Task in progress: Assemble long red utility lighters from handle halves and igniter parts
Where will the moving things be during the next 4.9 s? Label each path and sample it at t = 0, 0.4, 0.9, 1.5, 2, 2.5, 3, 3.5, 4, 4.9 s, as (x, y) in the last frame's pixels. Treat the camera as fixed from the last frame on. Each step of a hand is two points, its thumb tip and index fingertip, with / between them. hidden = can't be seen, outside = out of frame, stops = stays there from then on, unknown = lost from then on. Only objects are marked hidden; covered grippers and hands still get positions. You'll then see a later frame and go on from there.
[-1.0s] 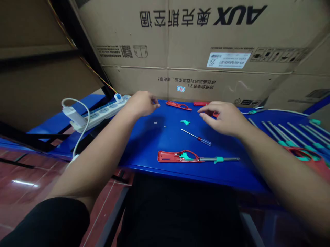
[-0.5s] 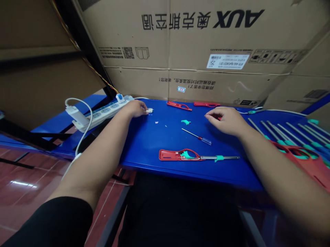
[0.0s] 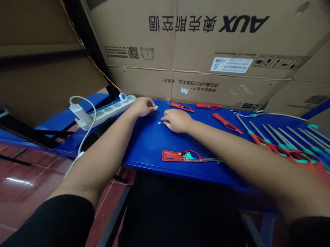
small white and metal igniter part: (156, 108) (159, 105) (182, 114) (189, 119) (190, 122) (191, 124) (191, 125) (190, 121) (190, 117) (192, 117)
tiny metal spring: (174, 122) (179, 119) (186, 116) (195, 118) (192, 122) hidden hidden hidden hidden hidden
left hand: (157, 109)/(155, 108) (158, 107)/(158, 106) (182, 117)/(183, 116) (191, 122)/(192, 120) (189, 123)/(194, 124) (189, 124)/(193, 126) (188, 125)/(192, 126) (189, 123)/(192, 123) (191, 121)/(193, 116) (189, 120)/(194, 116)
right hand: (164, 123)/(162, 123) (162, 120)/(162, 121) (187, 118)/(187, 119) (199, 121)/(198, 121) (197, 123)/(194, 124) (197, 124)/(193, 126) (197, 125)/(192, 127) (195, 121)/(193, 122) (189, 125)/(189, 122) (190, 121)/(190, 124)

